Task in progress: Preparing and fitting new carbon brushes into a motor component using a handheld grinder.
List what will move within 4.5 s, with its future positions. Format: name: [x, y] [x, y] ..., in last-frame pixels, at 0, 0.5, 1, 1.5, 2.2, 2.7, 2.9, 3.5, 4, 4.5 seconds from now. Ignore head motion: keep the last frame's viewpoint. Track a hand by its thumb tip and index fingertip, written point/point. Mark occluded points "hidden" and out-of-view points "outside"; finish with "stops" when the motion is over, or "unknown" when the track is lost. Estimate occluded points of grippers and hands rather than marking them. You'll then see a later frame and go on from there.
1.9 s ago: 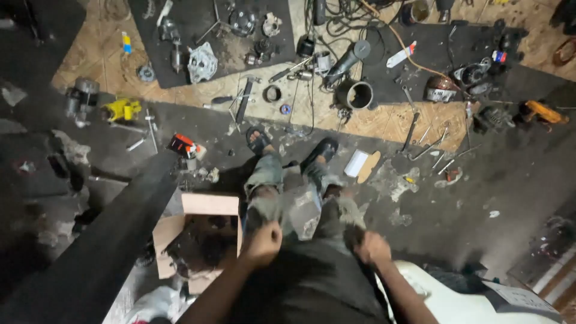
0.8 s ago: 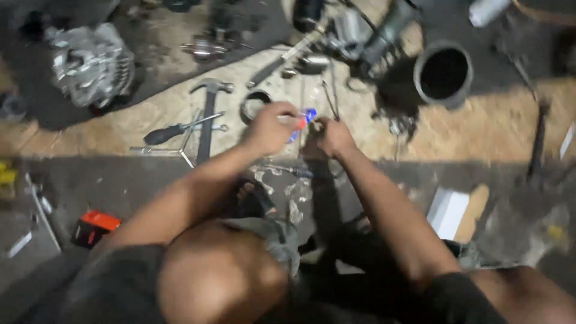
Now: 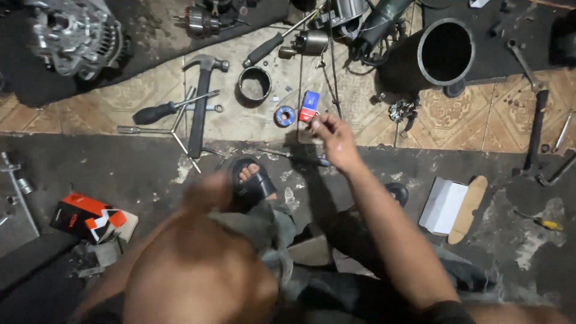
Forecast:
small carbon brush: [314, 121] [310, 107] [370, 116] [453, 128] [442, 83] [513, 88] outside [432, 158] [361, 187] [350, 193]
blue-handled soldering iron: [302, 159] [302, 159] [302, 159] [302, 159] [310, 150] [382, 80] [376, 59] [341, 109] [353, 113] [353, 113]
left hand: [242, 177]/[236, 183] [256, 197]/[262, 192] [240, 216]/[253, 194] [244, 151]/[240, 142] [323, 149]/[320, 148] [357, 108]/[363, 91] [353, 94]/[360, 57] [341, 133]/[337, 117] [347, 161]/[360, 152] [359, 201]/[361, 190]
right hand: [314, 124]/[311, 122] [316, 113]/[312, 100] [363, 127]/[356, 102] [459, 136]/[475, 136] [435, 94]/[444, 84] [516, 94]/[544, 87] outside outside [364, 187]/[368, 185] [350, 196]/[353, 184]

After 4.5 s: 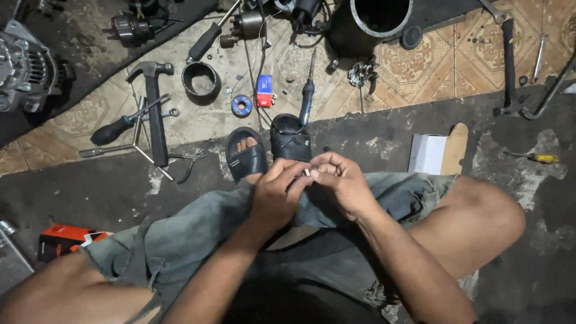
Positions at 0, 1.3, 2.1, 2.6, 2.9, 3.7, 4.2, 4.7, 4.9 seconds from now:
green angle grinder: [308, 11] [308, 11] [308, 11] [308, 11] outside outside outside [108, 93] [90, 129]
small carbon brush: [308, 172] [343, 138] [341, 132] [341, 129] [341, 130] hidden hidden hidden hidden
blue-handled soldering iron: [308, 92] [308, 92] [308, 92] [308, 92] [308, 92] [312, 86] [302, 74] outside outside
left hand: [313, 178]/[312, 166] [316, 15]/[317, 1] [290, 31]/[291, 23] [291, 14]/outside outside outside unknown
right hand: [312, 175]/[314, 163] [344, 146]/[343, 125] [344, 146]/[337, 132] [346, 132]/[342, 124] [342, 134]/[337, 125] [297, 114]/[309, 124] [290, 110]/[295, 109] [360, 34]/[366, 42] [379, 34]/[388, 42]

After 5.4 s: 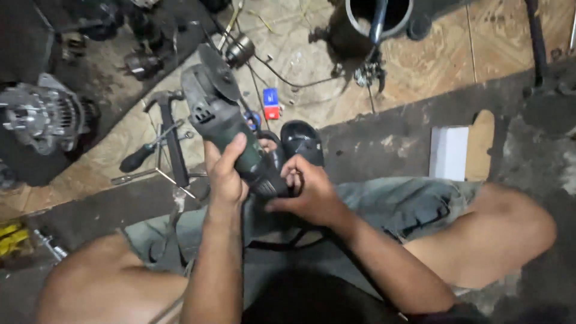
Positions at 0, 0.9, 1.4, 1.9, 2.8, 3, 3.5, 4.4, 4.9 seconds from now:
green angle grinder: [229, 131] [209, 139] [201, 142] [241, 166] [237, 166] [248, 164] [253, 175] [264, 174] [264, 174]
small carbon brush: hidden hidden hidden [307, 142] [291, 150] [289, 147] [292, 143] [286, 152] [287, 152]
left hand: [244, 138]/[229, 125] [222, 140]/[218, 138] [220, 144]/[216, 142] [267, 167]/[259, 158] [266, 168]/[260, 158] [267, 176]/[264, 154] [271, 183]/[262, 180] [281, 188]/[273, 183] [282, 189]/[273, 183]
right hand: [268, 208]/[281, 180] [259, 204]/[272, 181] [284, 185]/[281, 167] [314, 145]/[309, 135] [291, 155]/[289, 145] [291, 153]/[289, 144] [298, 147]/[298, 142] [295, 152]/[292, 151] [295, 153]/[293, 152]

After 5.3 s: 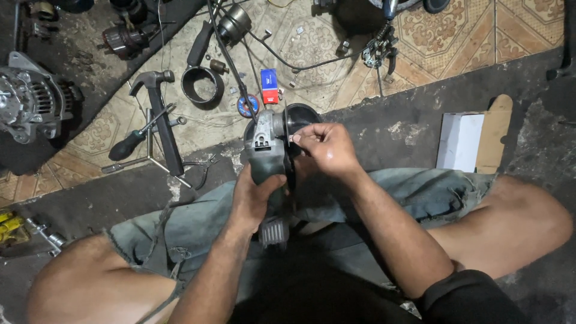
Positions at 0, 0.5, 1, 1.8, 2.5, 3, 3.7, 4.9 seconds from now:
green angle grinder: [269, 167] [268, 167] [262, 163] [258, 161] [247, 156] [251, 155] [251, 155] [265, 162]
small carbon brush: [292, 139] [291, 138] [296, 135] [293, 137] [279, 155] [284, 160] [287, 162] [293, 132]
left hand: [287, 176]/[277, 172] [289, 173]/[278, 169] [283, 174]/[275, 167] [287, 160]/[270, 153] [276, 157]/[258, 133] [282, 158]/[261, 134] [281, 159]/[259, 136] [293, 172]/[278, 159]
right hand: [299, 141]/[297, 140] [300, 140]/[297, 139] [303, 135]/[302, 134] [301, 138]/[294, 132] [282, 165]/[281, 151] [287, 167]/[286, 158] [295, 168]/[292, 159] [297, 132]/[294, 130]

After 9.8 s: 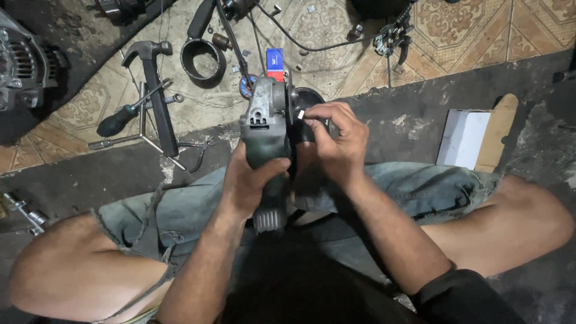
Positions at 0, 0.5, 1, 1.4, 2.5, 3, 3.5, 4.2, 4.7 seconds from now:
left hand: [292, 161]/[277, 145] [289, 161]/[279, 150] [293, 160]/[280, 150] [294, 158]/[282, 150] [299, 156]/[280, 148] [281, 155]/[271, 133] [292, 161]/[281, 150] stops
right hand: [310, 117]/[307, 117] [307, 120]/[302, 118] [306, 122]/[302, 120] [304, 124]/[300, 118] [305, 122]/[303, 114] [313, 116]/[317, 105] [308, 121]/[305, 114] [305, 127]/[299, 121] [302, 128]/[300, 122]

